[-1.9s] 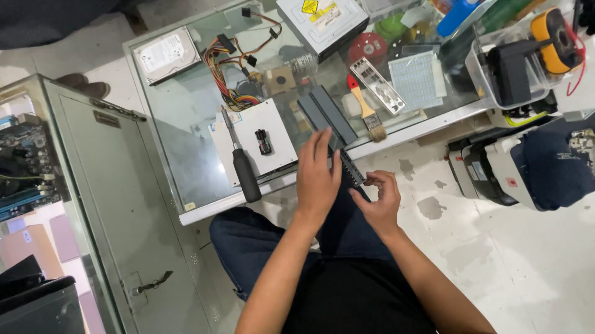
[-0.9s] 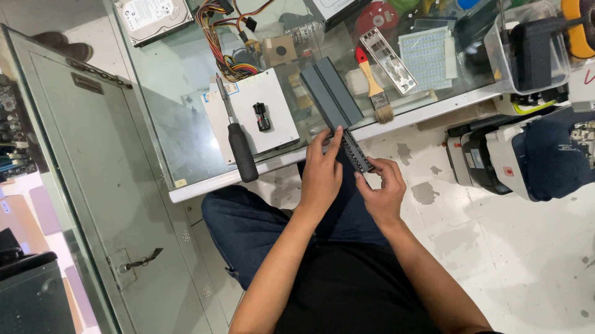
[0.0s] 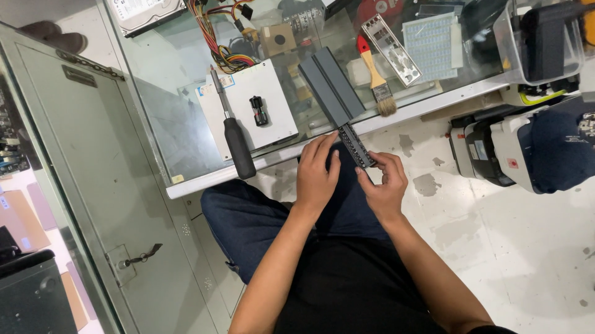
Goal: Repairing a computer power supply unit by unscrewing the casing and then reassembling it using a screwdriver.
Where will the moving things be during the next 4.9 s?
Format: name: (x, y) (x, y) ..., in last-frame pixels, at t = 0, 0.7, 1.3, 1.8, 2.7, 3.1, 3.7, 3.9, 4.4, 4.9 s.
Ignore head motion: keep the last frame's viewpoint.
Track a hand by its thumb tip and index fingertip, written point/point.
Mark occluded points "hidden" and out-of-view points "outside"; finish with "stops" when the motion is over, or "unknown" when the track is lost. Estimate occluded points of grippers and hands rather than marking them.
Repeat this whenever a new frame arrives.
small black cylindrical bit holder: (258, 110) (258, 110) (258, 110) (258, 110) (260, 112) (263, 111) (281, 143) (291, 185) (307, 188) (309, 198)
black sliding bit tray: (356, 147) (362, 155) (347, 137) stops
left hand: (335, 150)/(337, 132) (353, 139)/(359, 138) (315, 175)/(314, 172) (297, 185)/(298, 182) (280, 194)/(273, 181) (276, 195)/(270, 182) (278, 190)/(267, 170) (291, 187)/(273, 162) (302, 197)/(289, 174) (312, 208)/(305, 192)
right hand: (358, 165)/(372, 152) (358, 164)/(372, 151) (346, 147)/(362, 133) (307, 185)/(307, 176) (268, 108)/(256, 110) (272, 103)/(259, 97) (279, 162)/(275, 124) (296, 202)/(285, 174) (320, 194)/(322, 172) (314, 201)/(313, 185)

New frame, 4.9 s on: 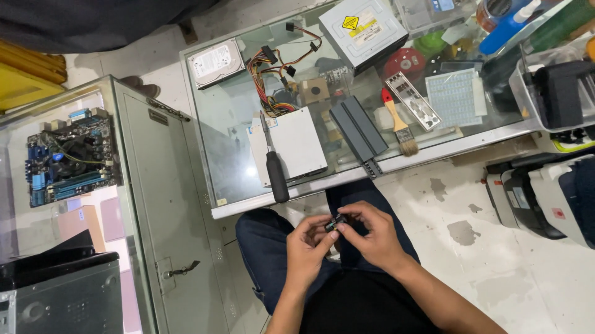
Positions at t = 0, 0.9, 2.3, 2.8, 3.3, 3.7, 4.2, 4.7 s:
small black cylindrical bit holder: (335, 223) (230, 203) (228, 170) (228, 173) (226, 171) (227, 170) (227, 172) (237, 207)
black sliding bit tray: (372, 168) (382, 158) (361, 148) (352, 145) (358, 153) (359, 155) (361, 158) (354, 160)
dark grey bit set case: (358, 129) (369, 119) (346, 111) stops
left hand: (337, 232)/(331, 217) (229, 207)/(232, 203) (229, 168)/(235, 178) (231, 172)/(229, 176) (229, 170)/(227, 172) (229, 168)/(227, 171) (225, 169)/(229, 168) (235, 212)/(241, 192)
right hand: (339, 225)/(338, 210) (367, 150)/(383, 128) (346, 142)/(364, 124) (364, 144)/(376, 131) (358, 163)/(374, 149) (356, 165)/(367, 141) (357, 163)/(374, 141) (376, 160)/(376, 146)

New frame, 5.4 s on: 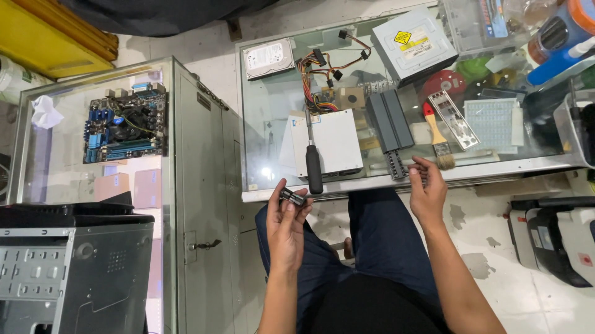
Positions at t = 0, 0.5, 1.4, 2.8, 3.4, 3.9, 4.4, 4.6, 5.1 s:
black-handled screwdriver: (312, 156) (312, 156) (312, 155) (327, 164) (324, 151) (323, 156) (291, 160) stops
small black cylindrical bit holder: (293, 197) (292, 202) hidden hidden hidden (306, 198) (313, 208) (321, 217) (323, 218)
small metal screwdriver bit: hidden hidden hidden (353, 113) (401, 124) (382, 179) (366, 182) (360, 196) (353, 209)
left hand: (290, 204)/(282, 182) (288, 201)/(286, 184) (319, 179)/(322, 189) (306, 185)/(318, 193) (301, 173)/(314, 184) (290, 177)/(314, 182) (307, 208)/(313, 188) (317, 215)/(319, 198) (319, 219)/(316, 195)
right hand: (414, 168)/(415, 158) (416, 168)/(415, 158) (419, 164)/(414, 158) (353, 114)/(351, 113) (407, 120)/(403, 121) (387, 180)/(386, 173) (371, 180)/(366, 177) (364, 195)/(360, 192) (358, 212)/(359, 204)

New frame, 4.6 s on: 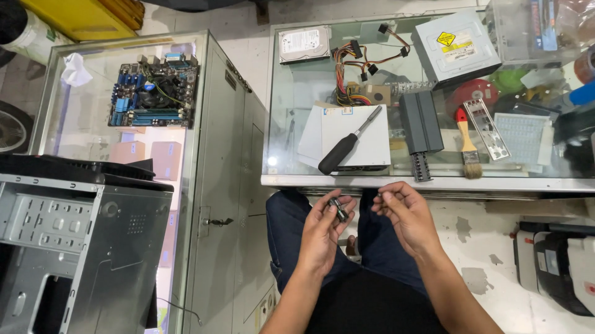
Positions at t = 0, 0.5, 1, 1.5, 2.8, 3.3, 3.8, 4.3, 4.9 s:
small black cylindrical bit holder: (338, 210) (344, 211) (350, 214) (355, 201) (352, 205) (358, 211) (356, 215) (356, 220) (360, 220)
small metal screwdriver bit: (380, 194) (373, 206) (375, 215) (392, 172) (379, 204) hidden hidden hidden hidden
left hand: (336, 207)/(338, 191) (340, 211)/(339, 188) (347, 218)/(348, 198) (350, 204)/(351, 186) (347, 207)/(346, 189) (355, 213)/(347, 195) (351, 219)/(343, 203) (360, 227)/(351, 213) (353, 216)/(348, 197)
right hand: (385, 194)/(381, 190) (377, 209)/(379, 202) (378, 221)/(378, 204) (392, 175)/(396, 169) (376, 209)/(374, 197) (366, 217)/(363, 203) (369, 226)/(368, 212) (366, 227)/(364, 216) (368, 218)/(362, 211)

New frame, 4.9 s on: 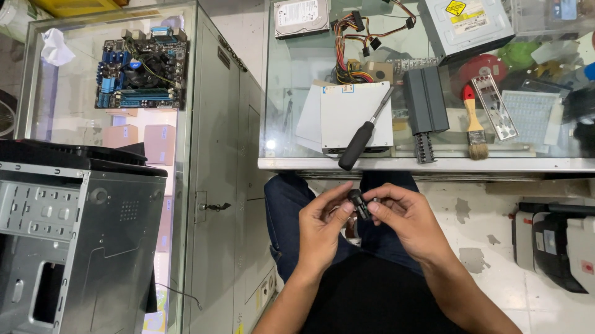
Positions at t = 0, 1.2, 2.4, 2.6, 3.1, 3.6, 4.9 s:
left hand: (353, 202)/(347, 182) (351, 209)/(346, 192) (340, 205)/(338, 192) (351, 212)/(336, 195) (353, 213)/(341, 190) (344, 210)/(340, 192) (359, 217)/(338, 209)
right hand: (368, 203)/(363, 196) (368, 221)/(362, 203) (368, 213)/(364, 199) (371, 211)/(366, 196) (371, 215)/(367, 200) (372, 213)/(369, 198) (363, 209)/(361, 204)

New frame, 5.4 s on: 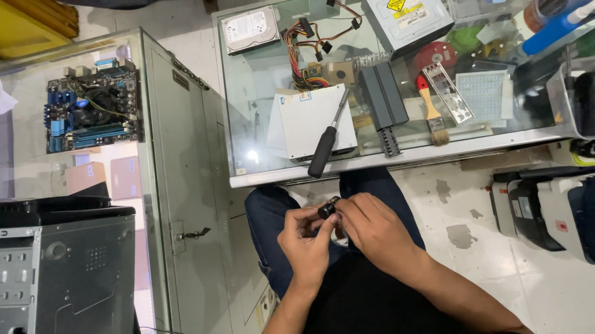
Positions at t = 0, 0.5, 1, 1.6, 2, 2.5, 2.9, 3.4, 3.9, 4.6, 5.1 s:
small black cylindrical bit holder: (329, 208) (331, 202) (325, 204) (327, 201) (323, 201) (325, 202) (321, 214) (309, 214) (314, 203) (332, 209) (326, 210)
small metal screwdriver bit: hidden hidden (401, 128) (390, 146) (383, 160) (371, 180) (346, 210) (355, 194) (383, 181) (345, 210) hidden
left hand: (336, 216)/(319, 213) (333, 208)/(318, 206) (319, 207)/(310, 203) (322, 206)/(313, 198) (318, 204)/(310, 197) (317, 202)/(313, 193) (316, 206)/(311, 199) (304, 197)/(313, 192) (295, 195)/(313, 171) (331, 210)/(330, 191) (327, 212)/(325, 197)
right hand: (341, 213)/(338, 208) (347, 208)/(342, 203) (402, 130)/(402, 129) (397, 132)/(396, 136) (398, 131)/(399, 131) (375, 186)/(372, 175) (350, 214)/(349, 198) (360, 199)/(363, 191) (391, 180)/(391, 174) (351, 215)/(352, 209) (336, 220)/(335, 215)

